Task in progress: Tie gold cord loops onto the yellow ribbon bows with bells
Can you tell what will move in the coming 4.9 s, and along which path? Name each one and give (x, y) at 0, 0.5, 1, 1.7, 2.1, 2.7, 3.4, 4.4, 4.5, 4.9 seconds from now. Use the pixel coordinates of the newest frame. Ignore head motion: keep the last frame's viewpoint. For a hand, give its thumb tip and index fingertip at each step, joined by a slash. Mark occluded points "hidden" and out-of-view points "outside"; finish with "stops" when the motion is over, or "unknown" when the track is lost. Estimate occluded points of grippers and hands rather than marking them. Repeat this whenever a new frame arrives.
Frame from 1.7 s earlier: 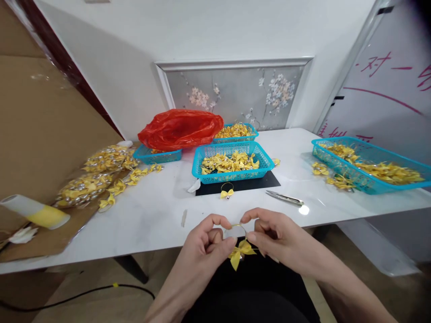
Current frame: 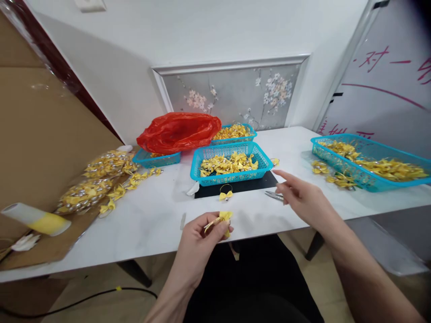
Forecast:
yellow ribbon bow with bell and gold loop: (223, 222) (237, 212) (241, 192) (243, 187) (243, 187) (237, 189) (253, 210) (221, 238) stops
metal thread snips: (274, 196) (276, 188) (255, 191) (253, 189) (252, 192) (269, 192) (282, 204) stops
left hand: (229, 220)/(228, 230) (244, 214)/(244, 223) (246, 198)/(247, 204) (251, 193)/(251, 197) (252, 193)/(252, 199) (241, 192)/(240, 192) (243, 227)/(252, 210) (219, 238)/(218, 220) (226, 243)/(220, 222) (216, 230)/(215, 239)
right hand: (283, 187)/(276, 174) (280, 199)/(276, 204) (261, 210)/(250, 200) (257, 201)/(246, 194) (258, 200)/(247, 197) (272, 194)/(268, 190) (257, 202)/(254, 218) (233, 230)/(226, 211) (232, 230)/(224, 210) (226, 227)/(221, 206)

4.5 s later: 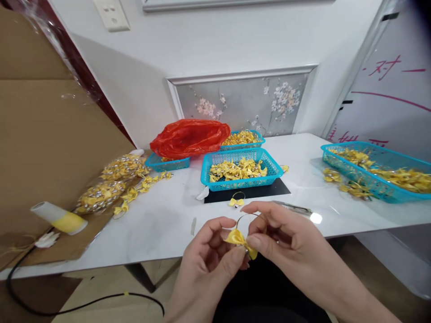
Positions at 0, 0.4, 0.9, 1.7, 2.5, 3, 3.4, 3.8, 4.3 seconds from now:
yellow ribbon bow with bell and gold loop: (240, 241) (239, 244) (212, 259) (117, 195) hidden hidden (180, 191) (205, 195) (209, 199)
left hand: (246, 246)/(237, 225) (234, 233)/(233, 242) (210, 239)/(209, 237) (126, 199)/(122, 195) (111, 210)/(105, 210) (128, 209)/(126, 210) (174, 201)/(171, 210) (199, 204)/(202, 211) (208, 207)/(206, 204)
right hand: (249, 234)/(240, 214) (243, 231)/(237, 210) (212, 238)/(212, 220) (241, 214)/(236, 212) unknown

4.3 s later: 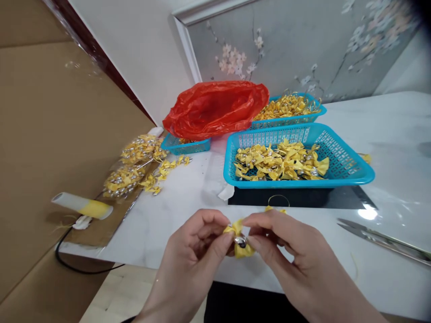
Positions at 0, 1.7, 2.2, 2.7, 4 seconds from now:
yellow ribbon bow with bell and gold loop: (239, 240) (187, 203) (163, 197) (141, 191) (141, 191)
yellow ribbon bow with bell and gold loop: (276, 207) (276, 207) (276, 207) (271, 210) (276, 225)
left hand: (234, 230)/(231, 227) (185, 208)/(182, 196) (152, 183)/(149, 195) (209, 215)/(205, 204) (270, 212)/(272, 215)
right hand: (253, 237)/(236, 234) (247, 248)/(243, 247) (303, 217)/(293, 215) (287, 206)/(278, 213) (330, 263)/(319, 263)

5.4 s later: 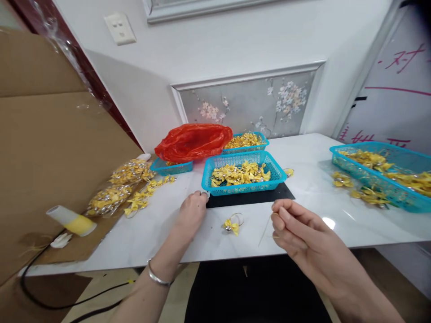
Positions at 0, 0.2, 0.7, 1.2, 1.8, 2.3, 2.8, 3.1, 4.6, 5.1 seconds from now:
needle with yellow thread: (267, 224) (273, 212) (260, 231) (274, 234) (264, 242) (260, 235) (270, 261) (266, 261) hidden hidden
left hand: (212, 200)/(210, 196) (213, 199)/(212, 195) (260, 245)/(259, 268) (250, 245)/(254, 256) (227, 240)/(231, 267) (219, 246)/(221, 250) outside (275, 298)/(269, 302) (219, 251)/(218, 246) unknown
right hand: (278, 208)/(274, 209) (278, 207)/(274, 210) (268, 215)/(262, 220) (300, 220)/(292, 209) (301, 220)/(292, 210) (279, 233)/(271, 221) (277, 235)/(268, 225) (276, 239)/(268, 230) unknown

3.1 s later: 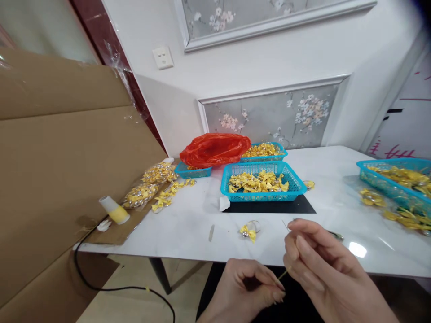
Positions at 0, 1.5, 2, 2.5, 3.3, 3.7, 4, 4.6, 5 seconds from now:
yellow ribbon bow with bell and gold loop: (249, 232) (249, 232) (249, 232) (252, 227) (277, 257) (275, 260) (275, 261) (252, 245) (250, 243)
needle with yellow thread: (286, 260) hidden hidden (319, 243) (296, 271) (279, 293) (276, 282) (269, 261) (264, 247)
left hand: (293, 297)/(287, 300) (239, 247)/(238, 243) unknown

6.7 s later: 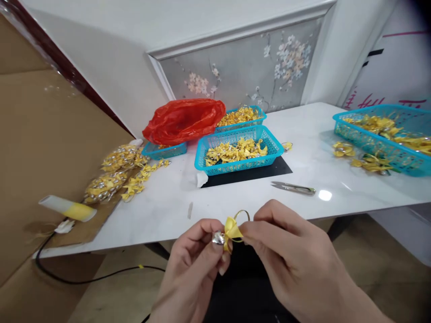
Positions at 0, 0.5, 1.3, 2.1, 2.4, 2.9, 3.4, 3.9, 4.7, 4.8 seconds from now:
yellow ribbon bow with bell and gold loop: (229, 231) (233, 233) (235, 242) (235, 247) (241, 251) (238, 251) (238, 252) (236, 249) stops
needle with yellow thread: hidden (251, 256) (252, 258) (246, 264) hidden hidden hidden hidden (245, 264) (245, 264)
left hand: (227, 235)/(225, 230) (228, 241)/(232, 234) (232, 242)/(237, 240) (234, 248)/(232, 249) (236, 253)/(237, 254) (233, 249)/(234, 248) (232, 251)/(231, 251) (231, 250)/(230, 246) stops
right hand: (256, 231)/(239, 245) (252, 243)/(239, 248) (252, 239)/(241, 246) (249, 246)/(237, 258) (246, 249)/(236, 261) (249, 244)/(229, 260) (250, 245)/(224, 263) (250, 244)/(224, 259) (251, 247)/(229, 254) (252, 247)/(230, 255)

